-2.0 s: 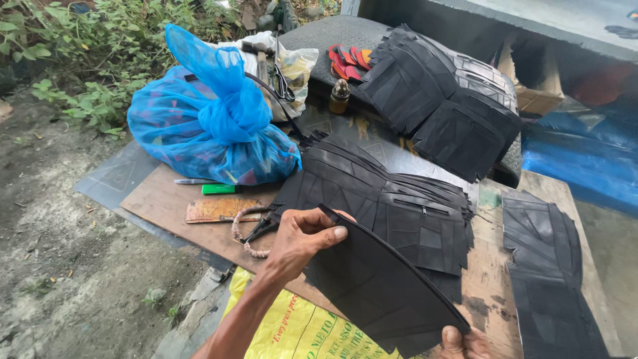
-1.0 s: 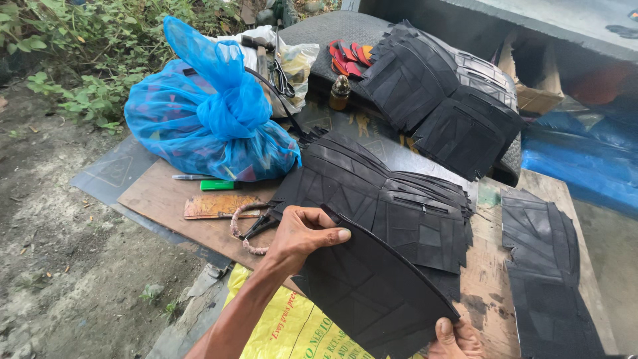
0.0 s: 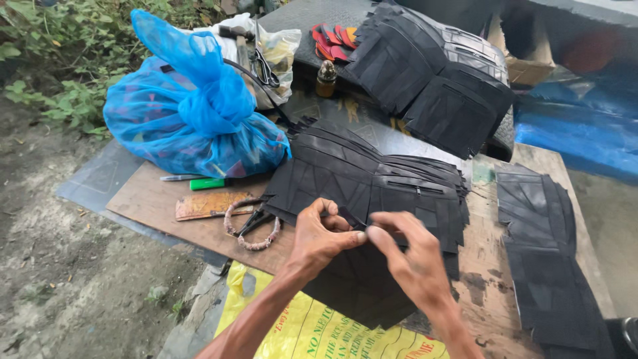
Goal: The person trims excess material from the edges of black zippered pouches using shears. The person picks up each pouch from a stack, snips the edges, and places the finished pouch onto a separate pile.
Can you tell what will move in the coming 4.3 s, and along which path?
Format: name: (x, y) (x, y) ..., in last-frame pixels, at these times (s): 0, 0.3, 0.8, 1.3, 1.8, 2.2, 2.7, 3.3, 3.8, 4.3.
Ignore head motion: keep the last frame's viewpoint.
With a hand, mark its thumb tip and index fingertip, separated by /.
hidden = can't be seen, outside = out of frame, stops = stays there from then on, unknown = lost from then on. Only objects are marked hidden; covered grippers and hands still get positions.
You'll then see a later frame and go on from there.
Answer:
black zippered pouch: (361, 279) (360, 277) (366, 272) (366, 277) (374, 271) (374, 269) (379, 273) (377, 272) (368, 270) (370, 266)
shears with cloth-wrapped handles: (255, 218) (255, 218) (255, 218) (270, 224) (225, 252) (310, 268) (323, 269) (326, 270) (286, 235) (270, 205)
left hand: (362, 234)/(338, 214) (364, 233)/(338, 213) (277, 222)/(266, 203) (264, 226)/(255, 214) (220, 279)/(211, 270) (279, 307)/(292, 261) (291, 303)/(308, 262) (303, 300)/(316, 268) (291, 254)/(290, 250) (323, 265)/(302, 231)
right hand: (374, 232)/(376, 219) (360, 223)/(362, 223) (365, 227)/(367, 225) (366, 229)/(367, 228) (367, 231)/(369, 228) (378, 238)/(378, 234) (381, 243)/(382, 239) (379, 242)/(377, 236) (359, 211)/(361, 208) (430, 283)/(429, 269)

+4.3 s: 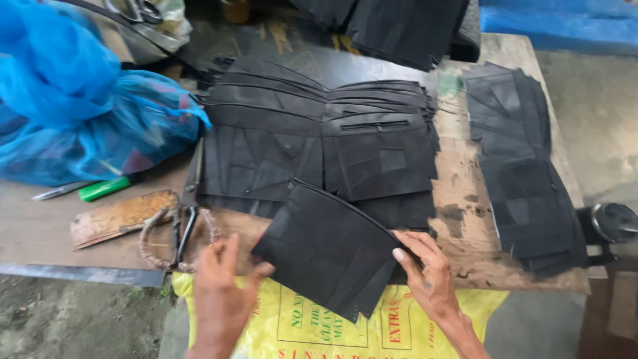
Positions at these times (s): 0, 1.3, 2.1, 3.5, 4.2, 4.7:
black zippered pouch: (327, 249) (253, 173) (507, 169) (510, 160) stops
black zippered pouch: (323, 155) (323, 155) (323, 155) (325, 171) (332, 239) (335, 241)
left hand: (270, 265)/(233, 232) (168, 209)/(157, 170) (284, 228)/(282, 211) (217, 184)/(176, 157) (232, 224)/(243, 194) (272, 234)/(277, 228)
right hand: (399, 250)/(396, 233) (420, 222)/(432, 213) (523, 143)/(535, 134) (420, 172)/(428, 160) (517, 193)/(510, 175) (420, 215)/(401, 206)

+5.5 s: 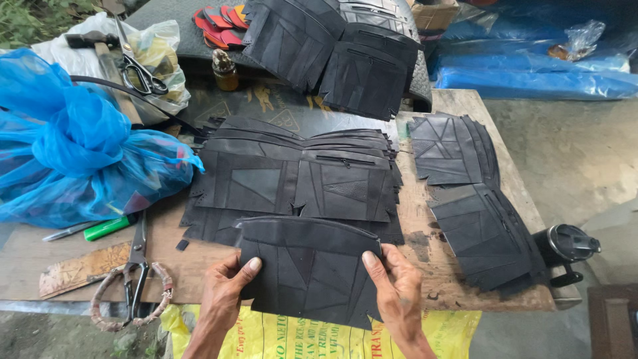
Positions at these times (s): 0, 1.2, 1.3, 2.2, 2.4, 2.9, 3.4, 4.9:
black zippered pouch: (309, 271) (304, 273) (300, 268) (321, 269) (320, 267) (321, 269) (292, 287) (272, 291)
shears with cloth-wrapped handles: (137, 264) (137, 264) (137, 264) (137, 264) (137, 264) (137, 264) (137, 264) (150, 272)
left hand: (255, 263)/(260, 260) (244, 270)/(246, 261) (241, 266)/(233, 252) (232, 270)/(231, 259) (234, 266)/(230, 259) (241, 263)/(228, 260) (257, 248)/(222, 227) (149, 308)/(133, 300)
right hand: (366, 254)/(361, 249) (375, 263)/(372, 261) (377, 272)/(375, 266) (408, 253)/(409, 245) (407, 255)/(407, 248) (406, 260)/(405, 254) (372, 272)/(367, 247) (257, 231)/(260, 224)

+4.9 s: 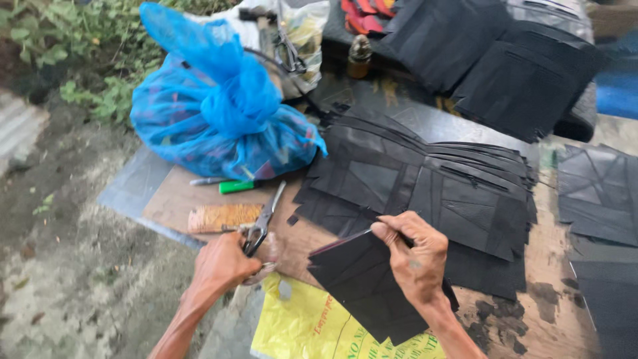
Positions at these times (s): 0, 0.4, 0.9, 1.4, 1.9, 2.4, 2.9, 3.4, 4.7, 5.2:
black zippered pouch: (371, 287) (371, 285) (366, 286) (366, 287) (368, 291) (369, 277) (381, 261) (406, 228) (590, 287) (629, 259)
shears with cloth-wrapped handles: (259, 231) (296, 253) (312, 258) (312, 260) (312, 260) (287, 205) (275, 209) stops
left hand: (256, 262)/(245, 251) (269, 282)/(285, 240) (279, 285)/(300, 240) (290, 284)/(307, 256) (301, 279)/(313, 262) (287, 224)/(281, 205) (327, 225)/(322, 204) (369, 225)/(355, 193) (342, 248)/(351, 245) (351, 249)/(352, 235)
right hand: (375, 226)/(380, 220) (382, 236)/(384, 228) (377, 242)/(377, 233) (377, 241)/(376, 233) (374, 233)/(374, 226) (375, 198)/(380, 194) (454, 321)/(449, 254) (452, 248)/(487, 216) outside (550, 216)/(575, 192)

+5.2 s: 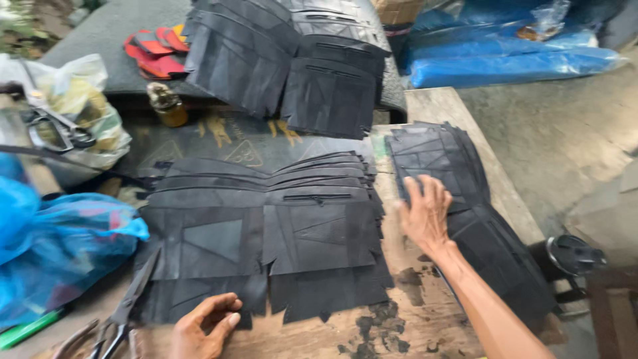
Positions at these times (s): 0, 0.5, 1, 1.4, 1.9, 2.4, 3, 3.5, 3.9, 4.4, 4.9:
black zippered pouch: (264, 234) (264, 234) (264, 234) (265, 234) (244, 289) outside outside outside outside outside outside
shears with cloth-wrapped handles: (118, 321) (118, 321) outside outside stops
left hand: (235, 315)/(233, 297) (207, 242)/(169, 217) (97, 337)/(76, 321) (187, 265)/(143, 245) (191, 280)/(187, 257) (273, 326)/(289, 315) (194, 339)/(205, 326) (187, 347)/(186, 331) outside/(174, 343) outside/(175, 350) (183, 351)/(170, 345)
right hand: (399, 206)/(408, 180) (342, 238)/(343, 214) (290, 221)/(290, 184) (298, 225)/(297, 188) (317, 240)/(322, 236) (355, 305)/(342, 306) (320, 352)/(313, 315) outside/(323, 332) outside/(330, 341) (333, 353)/(334, 340) (339, 355)/(338, 348)

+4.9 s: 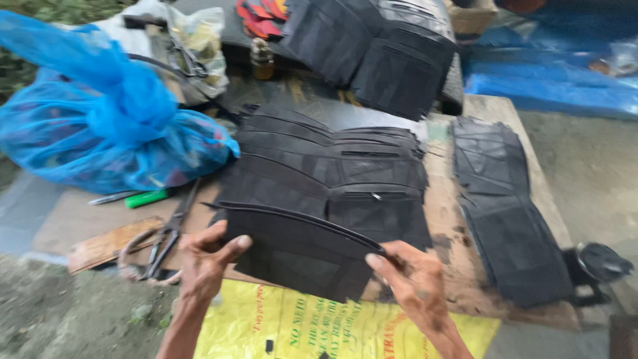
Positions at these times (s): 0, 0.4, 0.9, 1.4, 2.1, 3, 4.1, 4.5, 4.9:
black zippered pouch: (301, 251) (320, 253) (317, 252) (315, 255) (292, 268) (288, 260) (295, 263) stops
shears with cloth-wrapped handles: (164, 236) (164, 236) (164, 236) (164, 236) (164, 236) (164, 236) (242, 252) (253, 244) (252, 245)
left hand: (251, 241)/(240, 236) (245, 234)/(239, 231) (238, 236)/(235, 224) (249, 229)/(226, 224) (279, 224)/(255, 204) (264, 224)/(252, 200) (201, 286)/(218, 238) (215, 276)/(233, 232) (217, 271)/(238, 240)
right hand: (376, 262)/(374, 259) (394, 268)/(396, 266) (395, 264)/(398, 262) (391, 269)/(395, 265) (384, 258)/(383, 244) (288, 200)/(291, 198) (302, 210)/(302, 208) stops

